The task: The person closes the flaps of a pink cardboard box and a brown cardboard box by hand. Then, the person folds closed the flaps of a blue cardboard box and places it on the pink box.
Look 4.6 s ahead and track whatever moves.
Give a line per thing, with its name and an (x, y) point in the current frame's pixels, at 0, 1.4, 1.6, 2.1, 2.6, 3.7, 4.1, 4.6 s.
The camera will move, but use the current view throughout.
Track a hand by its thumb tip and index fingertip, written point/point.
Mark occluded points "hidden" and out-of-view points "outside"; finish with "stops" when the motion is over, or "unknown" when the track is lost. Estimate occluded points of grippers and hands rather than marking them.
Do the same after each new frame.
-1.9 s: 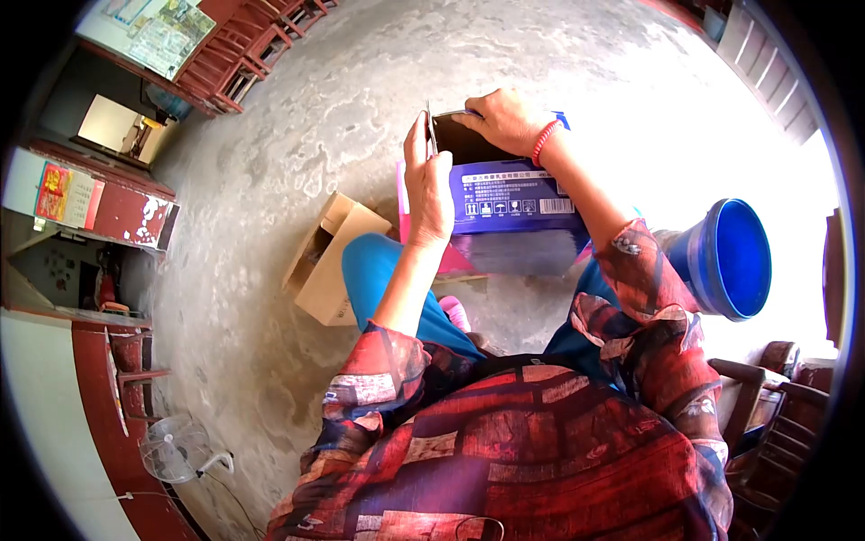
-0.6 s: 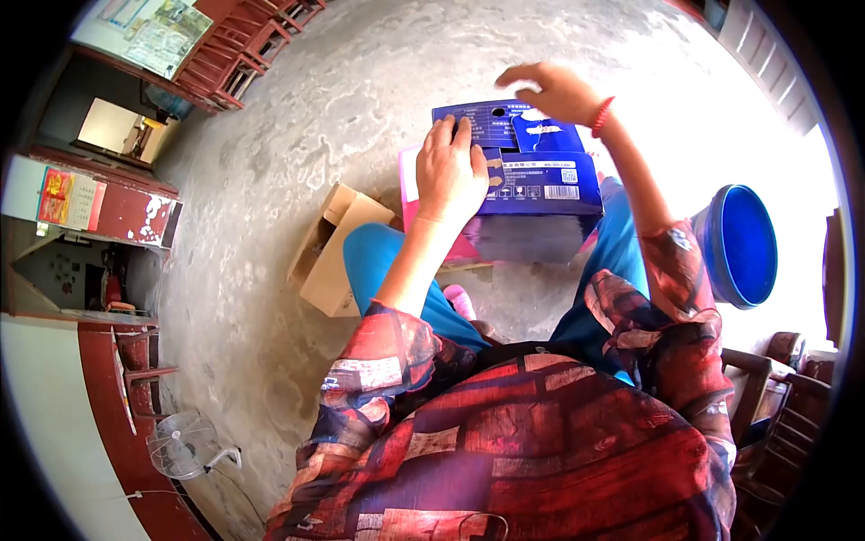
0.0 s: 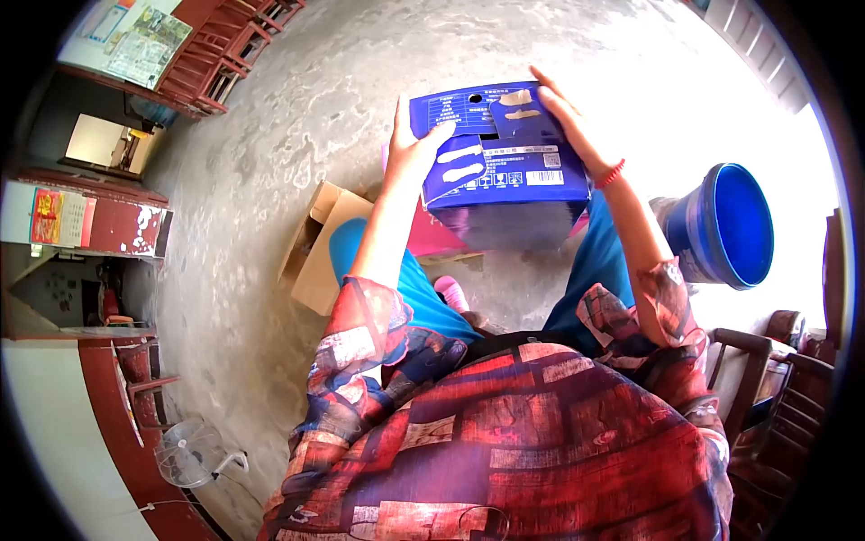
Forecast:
blue cardboard box with white lettering: (497, 160) (484, 148) (470, 150) (471, 150) (482, 158) (494, 162) (495, 155) (515, 137)
left hand: (448, 127)/(410, 102) (429, 118)/(405, 90) (411, 126)/(391, 102) (400, 117)/(392, 105) (412, 117)/(410, 103) (424, 194)/(433, 193) (502, 243)/(506, 241) (409, 127)/(400, 126)
right hand: (543, 98)/(530, 77) (541, 128)/(546, 90) (524, 127)/(532, 89) (523, 115)/(528, 81) (526, 121)/(533, 84) (553, 179)/(549, 167) (550, 131)/(534, 112) (576, 146)/(601, 119)

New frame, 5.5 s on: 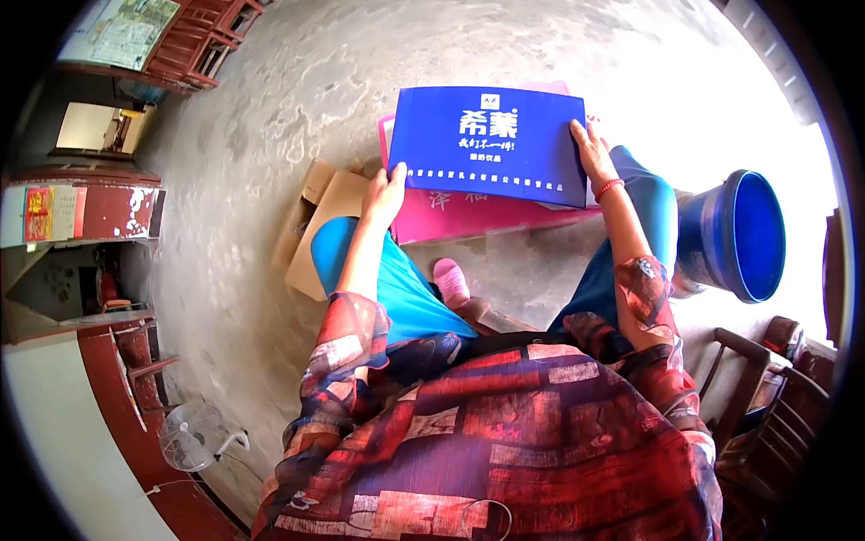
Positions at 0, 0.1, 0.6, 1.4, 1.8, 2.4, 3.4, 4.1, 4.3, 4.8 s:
blue cardboard box with white lettering: (489, 143) (489, 145) (489, 142) (486, 142) (486, 139) (487, 140) (483, 130) stops
left hand: (397, 162)/(392, 173) (393, 157)/(392, 173) (403, 160)/(403, 178) (422, 146)/(399, 122) (423, 143)/(399, 119) (391, 149)/(399, 159) (396, 131)/(404, 146) (397, 131)/(410, 141) (387, 130)/(409, 135) (396, 133)/(413, 141)
right hand: (568, 123)/(576, 113) (571, 121)/(578, 112) (568, 122)/(575, 111) (560, 126)/(564, 93) (551, 129)/(551, 99) (574, 119)/(569, 120) (564, 108)/(563, 119) (589, 112)/(578, 116) (604, 117)/(593, 118) (571, 126)/(571, 126)

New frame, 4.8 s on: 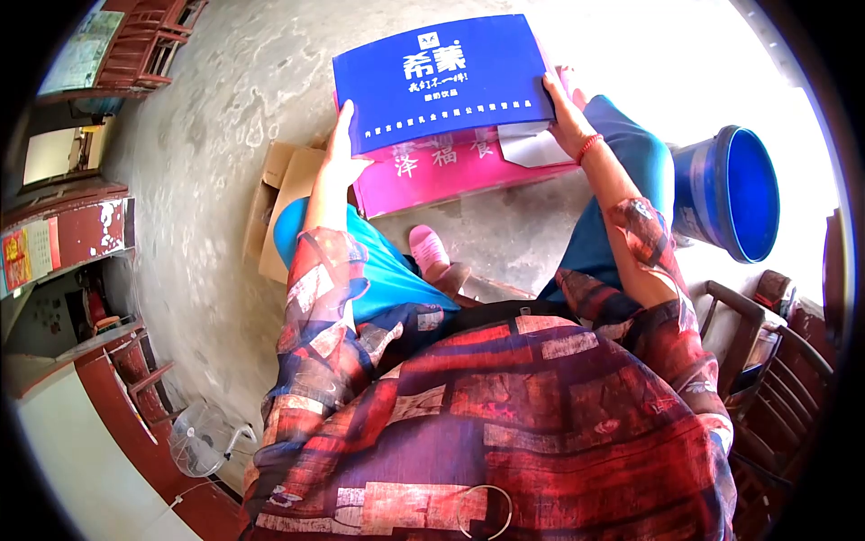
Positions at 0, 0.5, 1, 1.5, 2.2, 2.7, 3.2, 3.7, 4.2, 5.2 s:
left hand: (347, 102)/(369, 108) (354, 115)/(378, 119) (344, 111)/(384, 119) (348, 116)/(373, 130) (356, 115)/(370, 130) (342, 113)/(311, 108) (371, 115)/(339, 93) (369, 113)/(340, 90) (407, 100)/(382, 71) (404, 100)/(378, 72)
right hand: (543, 77)/(543, 76) (545, 75)/(548, 71) (542, 76)/(534, 71) (532, 72)/(520, 77) (538, 66)/(530, 72) (533, 68)/(541, 59) (478, 65)/(472, 32) (476, 70)/(473, 39) stops

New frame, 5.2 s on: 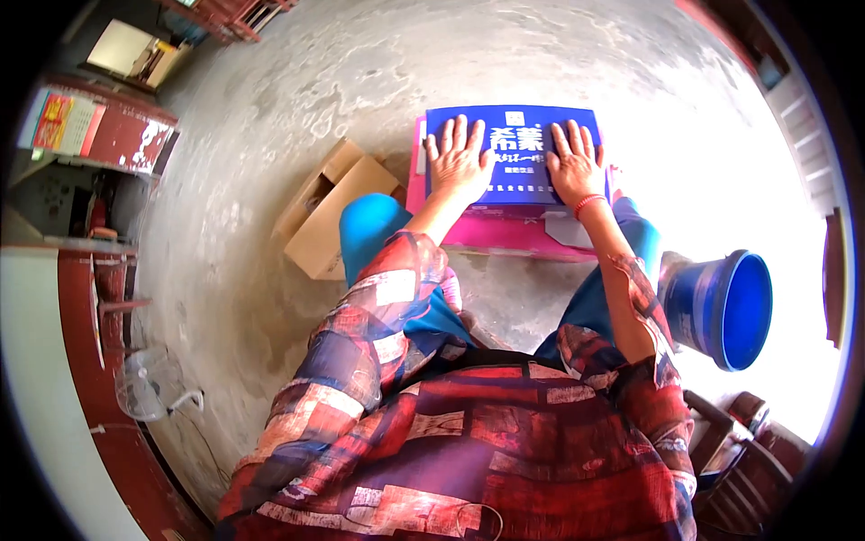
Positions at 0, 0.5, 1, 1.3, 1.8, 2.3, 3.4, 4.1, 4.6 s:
left hand: (489, 152)/(476, 120) (485, 153)/(471, 123) (469, 152)/(444, 116) (466, 153)/(436, 118) (443, 142)/(448, 155) (444, 141)/(450, 146) (448, 137)/(427, 135) (441, 138)/(430, 124) (424, 126)/(427, 127)
right hand: (553, 154)/(558, 125) (551, 154)/(555, 125) (549, 154)/(553, 125) (549, 154)/(553, 125) (593, 162)/(602, 149) (586, 173)/(595, 158) (583, 177)/(585, 170) stops

